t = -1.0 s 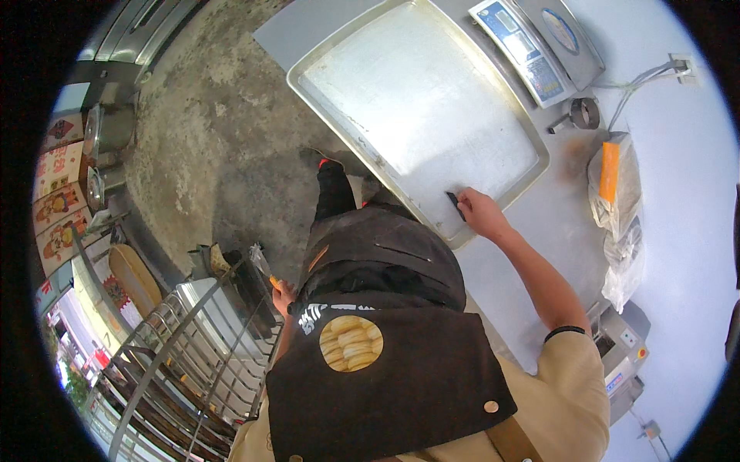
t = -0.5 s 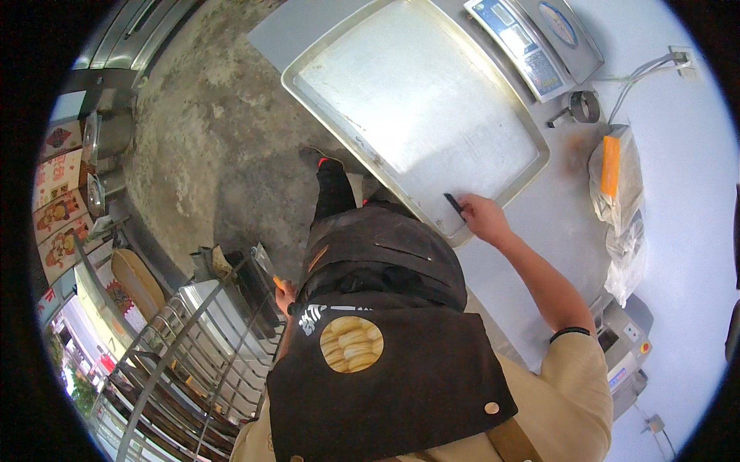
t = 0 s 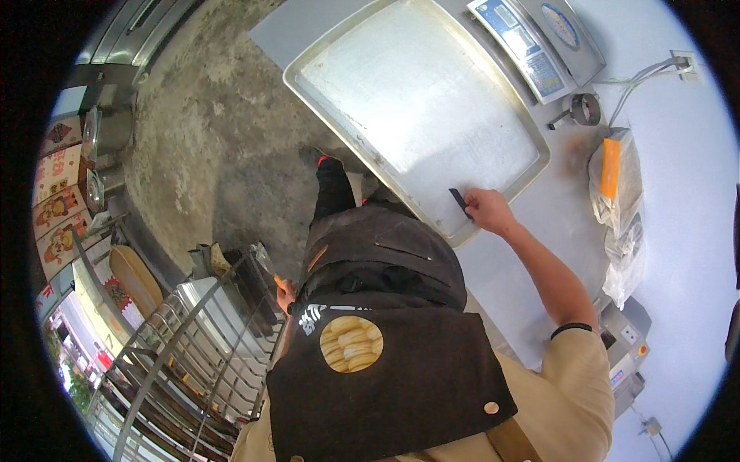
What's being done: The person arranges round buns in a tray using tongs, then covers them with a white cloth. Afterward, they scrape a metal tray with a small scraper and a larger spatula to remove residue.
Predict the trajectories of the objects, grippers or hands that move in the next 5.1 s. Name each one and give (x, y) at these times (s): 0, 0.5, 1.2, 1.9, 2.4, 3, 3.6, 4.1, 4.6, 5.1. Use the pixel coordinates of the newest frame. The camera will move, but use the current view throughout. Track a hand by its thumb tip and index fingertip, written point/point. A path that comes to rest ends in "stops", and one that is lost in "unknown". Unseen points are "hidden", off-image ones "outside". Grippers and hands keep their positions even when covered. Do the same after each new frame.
small black scraper: (460, 202) (458, 205) (450, 207) (441, 186) (417, 20) (408, 16) (357, 44) (402, 35) (390, 30) (387, 27)
metal spatula with orange handle: (269, 270) (269, 270) (269, 268) (269, 266) (253, 182) (319, 20) (330, 15) stops
left hand: (284, 277)/(289, 279) (285, 277)/(289, 280) (285, 280)/(288, 283) (281, 272)/(286, 272) (268, 193)/(276, 194) (308, 41)/(299, 42) (310, 50)/(306, 54) (298, 69)/(296, 73) stops
right hand: (469, 209)/(470, 204) (467, 211)/(468, 206) (460, 213)/(461, 212) (449, 195)/(450, 194) (426, 28)/(423, 21) (410, 19)/(409, 15) (359, 51)/(356, 51) (404, 25)/(409, 24) (396, 23)/(404, 23) (392, 20)/(400, 19)

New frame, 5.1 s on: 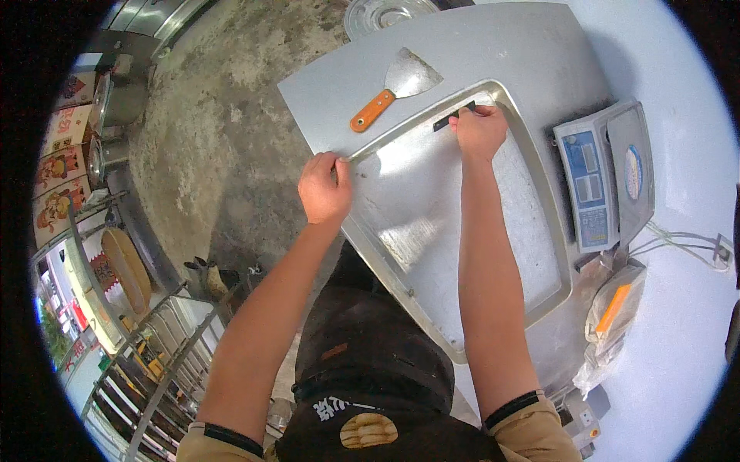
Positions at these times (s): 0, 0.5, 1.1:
left hand: (342, 159)/(337, 164) (348, 161)/(340, 165) (371, 158)/(376, 148)
right hand: (463, 110)/(471, 110) (459, 109)/(465, 111) (473, 122)/(473, 123)

